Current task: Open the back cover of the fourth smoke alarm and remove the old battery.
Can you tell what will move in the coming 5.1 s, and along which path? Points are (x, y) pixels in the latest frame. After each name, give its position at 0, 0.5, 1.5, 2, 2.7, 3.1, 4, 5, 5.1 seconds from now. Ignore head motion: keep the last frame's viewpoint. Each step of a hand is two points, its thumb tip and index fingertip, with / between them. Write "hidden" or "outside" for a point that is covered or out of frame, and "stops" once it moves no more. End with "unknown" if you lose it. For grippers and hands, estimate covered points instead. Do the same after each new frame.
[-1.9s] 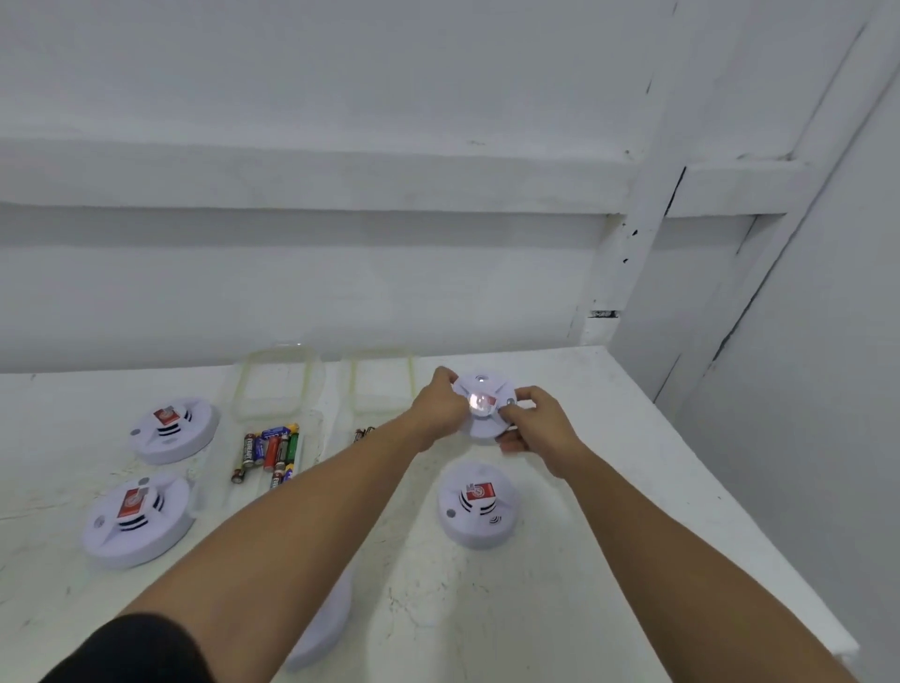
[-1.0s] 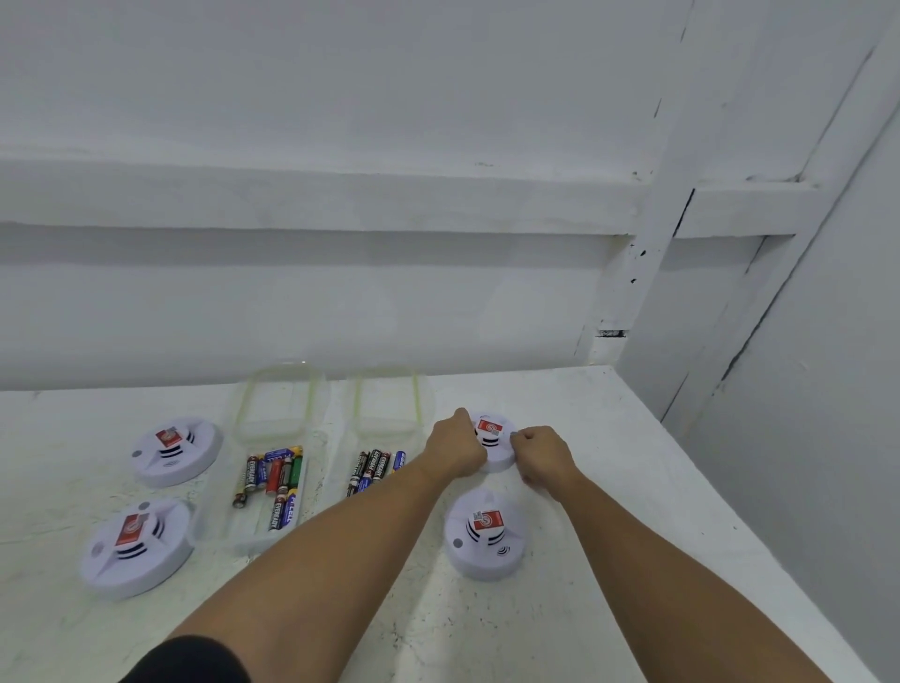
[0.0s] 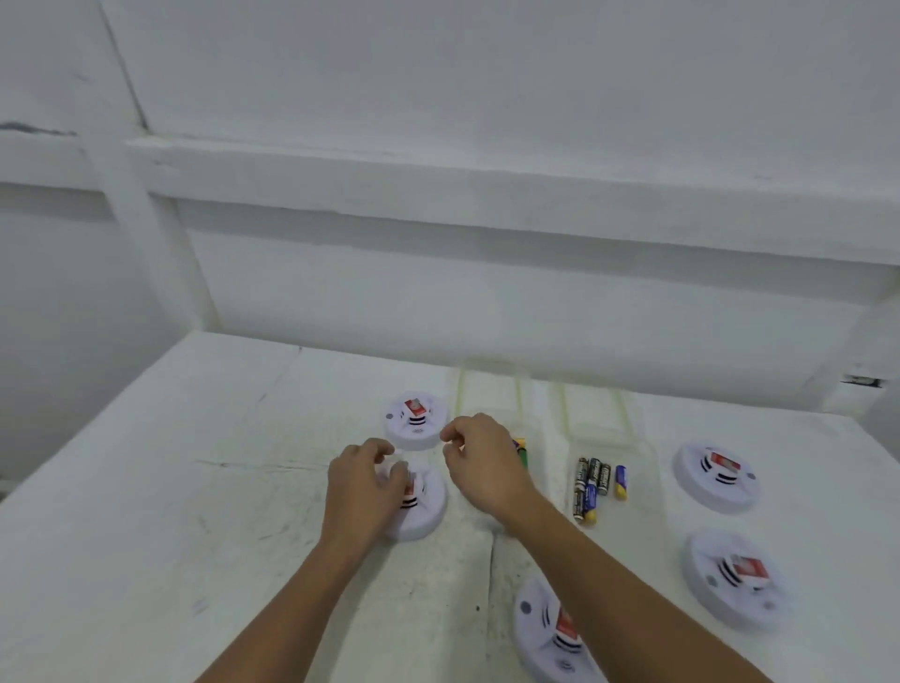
white round smoke alarm: (413, 499) (381, 496) (359, 482) (359, 501) (365, 500) (359, 504) (351, 512) (326, 530) (327, 531)
white plastic back cover: hidden hidden (368, 472) (371, 498) (375, 498) (371, 503) (362, 512) (397, 482) (396, 482)
left hand: (399, 466)/(392, 453) (365, 487)/(375, 477) (337, 482)/(331, 463) (353, 546)/(340, 466) (358, 548)/(349, 459) (379, 543)/(369, 471) (360, 560)/(361, 468) (338, 592)/(326, 488) (340, 588)/(326, 486)
right hand: (451, 437)/(443, 429) (398, 493)/(390, 463) (382, 502)/(366, 481) (384, 515)/(357, 497) (357, 514)/(366, 491) (359, 508)/(369, 493) (365, 515)/(357, 501) (398, 523)/(401, 507) (398, 484)/(399, 471)

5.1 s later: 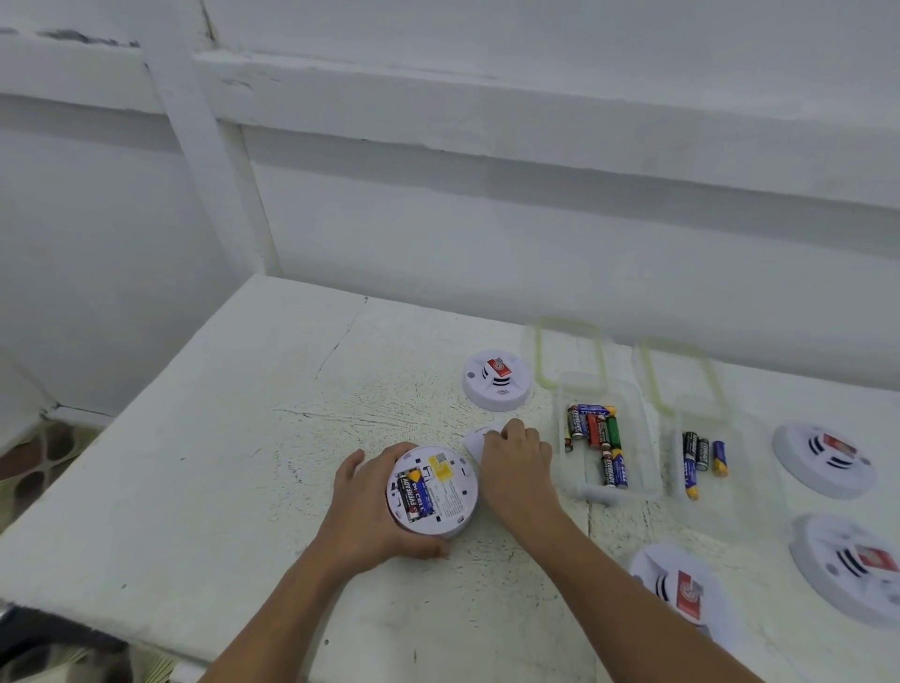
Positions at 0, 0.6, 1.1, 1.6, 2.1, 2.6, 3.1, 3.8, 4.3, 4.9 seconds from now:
white round smoke alarm: (432, 491) (469, 473) (602, 469) (644, 455) (643, 443) (648, 450) (650, 461) (656, 459) (653, 458) (608, 433)
blue and yellow battery: (420, 493) (464, 475) (606, 449) (729, 426) hidden hidden hidden hidden hidden hidden
black battery: (408, 499) (452, 479) (599, 469) (637, 456) (640, 446) (645, 453) (656, 465) (686, 462) (689, 454) hidden
left hand: (456, 550)/(427, 446) (500, 513)/(485, 445) (626, 523)/(619, 441) (668, 521)/(650, 412) (678, 515)/(634, 399) (690, 530)/(637, 405) (692, 540)/(651, 415) (679, 527)/(653, 422) (683, 531)/(649, 417) (654, 500)/(587, 390)
right hand: (494, 446)/(491, 433) (473, 450)/(454, 441) (598, 435)/(603, 439) (713, 433)/(718, 429) (723, 462)/(711, 460) (703, 428)/(690, 426) (668, 473)/(641, 464) (681, 472)/(661, 455) (682, 465)/(669, 449) (732, 470)/(727, 475)

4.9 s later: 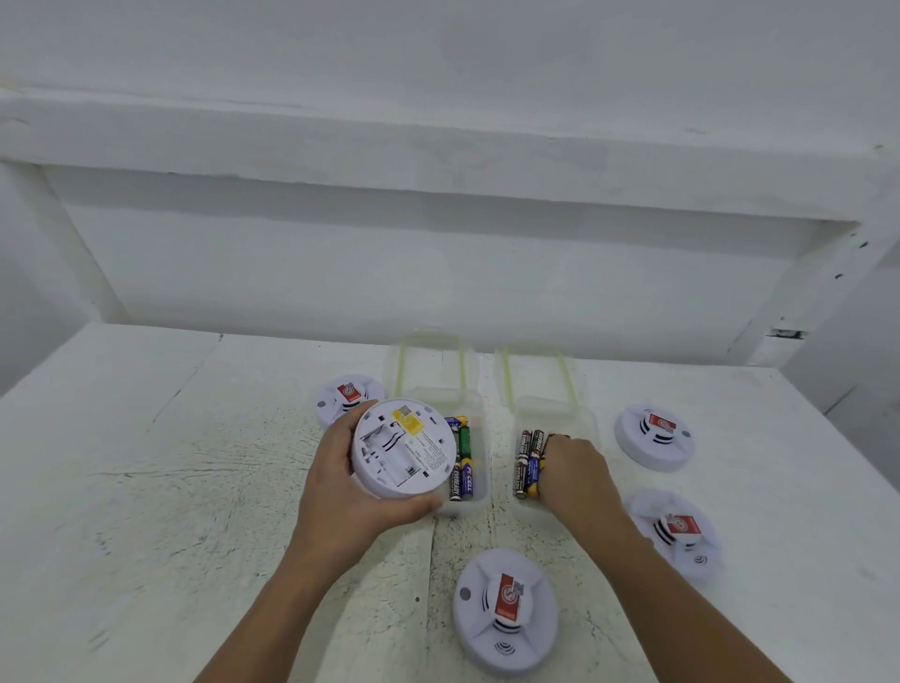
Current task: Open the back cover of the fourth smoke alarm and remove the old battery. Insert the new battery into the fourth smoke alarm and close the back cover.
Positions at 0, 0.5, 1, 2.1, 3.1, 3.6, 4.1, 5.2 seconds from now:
white round smoke alarm: (404, 449) (360, 448) (356, 459) (365, 469) (369, 465) (382, 471) (399, 472) (335, 464)
black Eveready battery: (456, 483) (456, 483) hidden (428, 424) (362, 481) (376, 487) (384, 485) (319, 483)
left hand: (442, 511)/(389, 408) (400, 506)/(350, 409) (391, 516)/(350, 415) (385, 531)/(360, 428) (387, 526)/(359, 429) (401, 535)/(389, 430) (424, 533)/(399, 427) (359, 526)/(329, 429)
right hand: (559, 463)/(551, 469) (551, 442)/(550, 441) (456, 461)/(443, 461) (431, 430)/(433, 408) (386, 484)/(368, 472) (394, 495)/(386, 487) (403, 499)/(388, 478) (428, 431)/(413, 433)

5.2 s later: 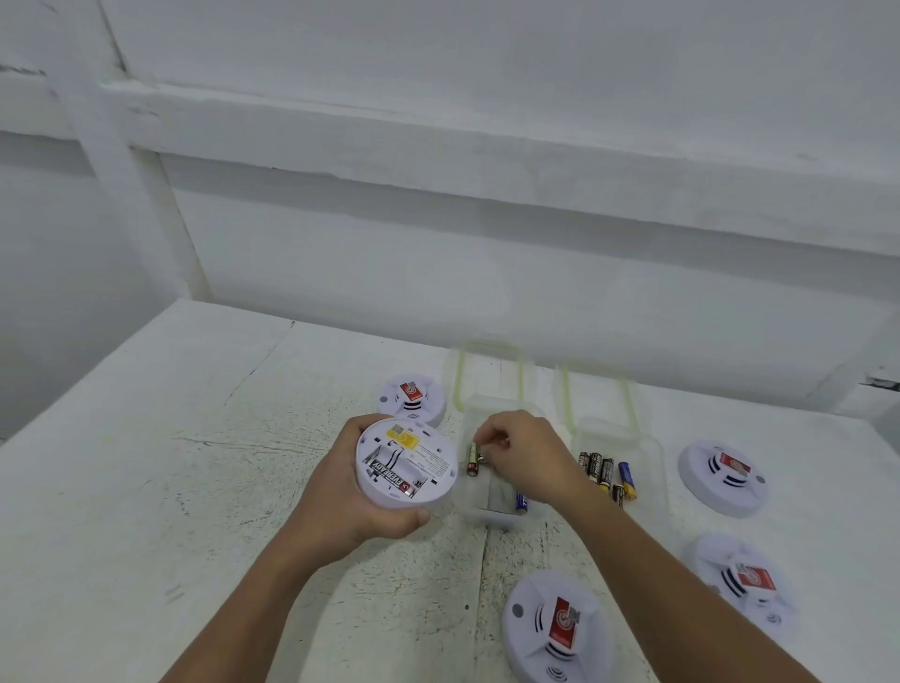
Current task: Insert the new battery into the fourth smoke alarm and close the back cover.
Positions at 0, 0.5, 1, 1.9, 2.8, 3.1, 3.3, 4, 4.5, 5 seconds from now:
white round smoke alarm: (406, 462) (410, 465) (436, 467) (465, 476) (478, 487) (476, 489) (472, 488) (360, 513) (312, 524) (308, 521)
black Eveready battery: (394, 479) (397, 482) (420, 482) (450, 491) (463, 502) (462, 505) (456, 506) (345, 533) (291, 542) (287, 536)
black Eveready battery: hidden (475, 433) (482, 402) (466, 476) (475, 494) (473, 499) (466, 498) (356, 523) (304, 532) (301, 525)
left hand: (428, 527)/(401, 426) (429, 526)/(407, 427) (448, 530)/(433, 428) (484, 541)/(463, 432) (496, 551)/(473, 440) (490, 556)/(472, 442) (484, 555)/(467, 439) (371, 582)/(364, 471) (320, 584)/(314, 483) (310, 588)/(307, 454)
right hand: (490, 440)/(474, 440) (486, 446)/(476, 427) (480, 404)/(477, 384) (461, 456)/(453, 441) (456, 471)/(464, 436) (457, 475)/(450, 453) (449, 478)/(448, 451) (346, 495)/(368, 447) (379, 485)/(386, 470) (379, 476)/(393, 486)

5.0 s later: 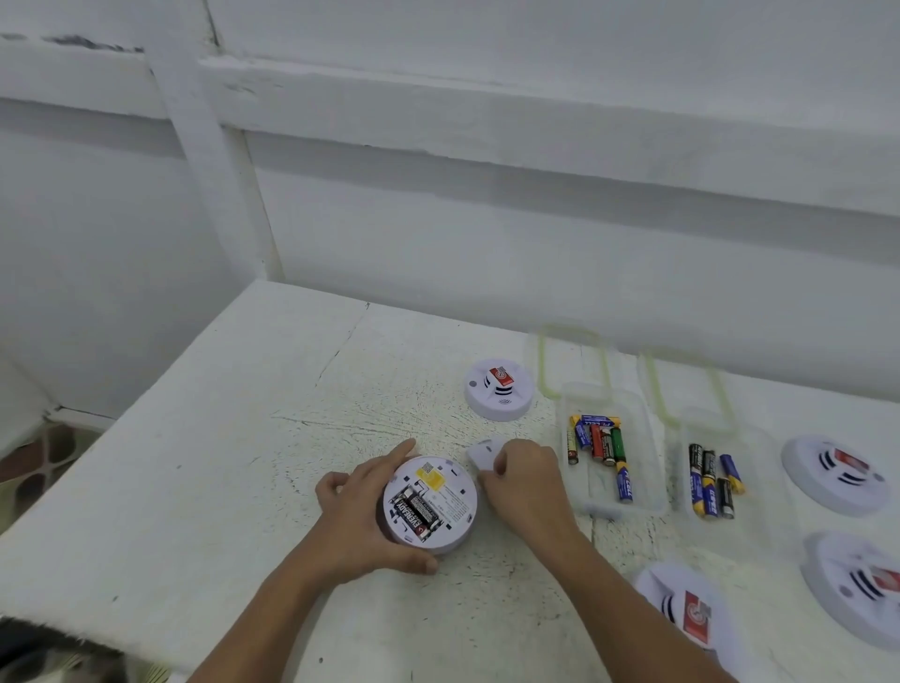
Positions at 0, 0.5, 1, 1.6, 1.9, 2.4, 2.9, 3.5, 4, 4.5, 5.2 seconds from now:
white round smoke alarm: (429, 504) (428, 507) (421, 509) (423, 508) (422, 508) (422, 508) (424, 507) (423, 506) (434, 501) (528, 443) (575, 434)
white plastic back cover: (485, 455) (444, 464) (425, 505) (423, 505) (421, 505) (421, 505) (422, 504) (422, 503) (434, 484) hidden hidden
left hand: (442, 570)/(418, 438) (439, 578)/(422, 470) (435, 586)/(427, 471) (437, 585)/(427, 469) (438, 582)/(431, 454) (439, 584)/(432, 456) (439, 580)/(429, 465) (441, 579)/(427, 468) (443, 500)/(432, 485) (492, 446)/(508, 448) (538, 445)/(551, 428)
right hand: (484, 461)/(500, 472) (442, 487)/(450, 474) (452, 513)/(438, 503) (454, 506)/(438, 504) (452, 509)/(434, 503) (436, 515)/(407, 475) (433, 519)/(405, 480) (427, 518)/(416, 491) (462, 532)/(439, 477) (564, 431)/(544, 415) (613, 425)/(588, 418)

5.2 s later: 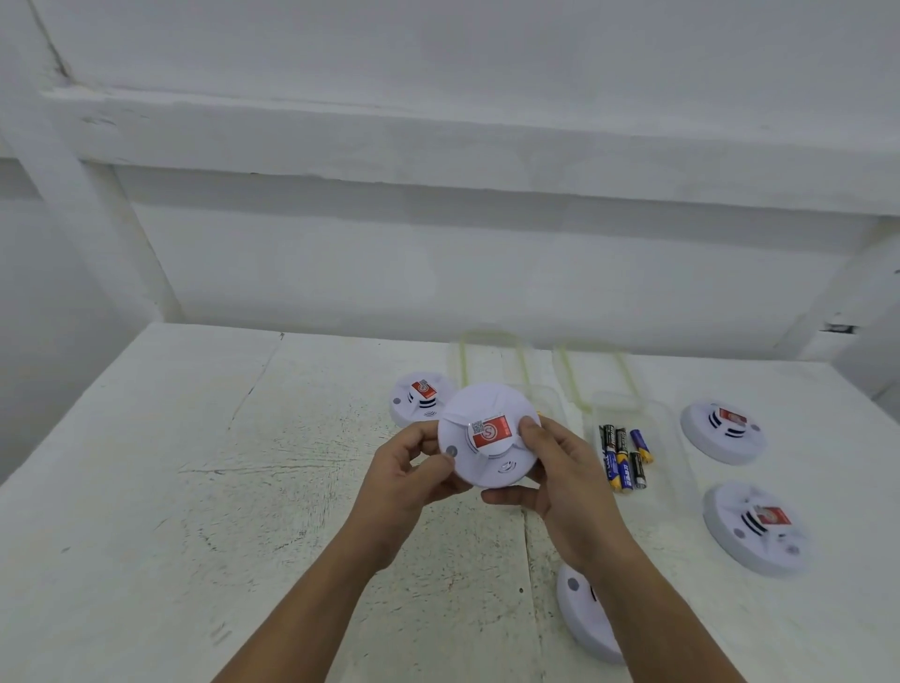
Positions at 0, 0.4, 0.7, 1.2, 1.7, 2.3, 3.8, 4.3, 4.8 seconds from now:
white round smoke alarm: (488, 435) (494, 433) (499, 433) (519, 424) (550, 421) (532, 423) (423, 465) (423, 475) (404, 484)
left hand: (454, 453)/(467, 433) (458, 450)/(472, 428) (458, 449)/(475, 426) (490, 432)/(494, 410) (514, 437)/(515, 405) (490, 430)/(491, 400) (380, 472)/(386, 440) (380, 478)/(384, 451) (366, 476)/(369, 459)
right hand: (521, 421)/(498, 418) (527, 423)/(506, 420) (531, 425)/(512, 422) (551, 417)/(528, 417) (580, 419)/(560, 418) (561, 428)/(545, 420) (451, 470)/(444, 457) (452, 479)/(450, 458) (429, 497)/(429, 470)

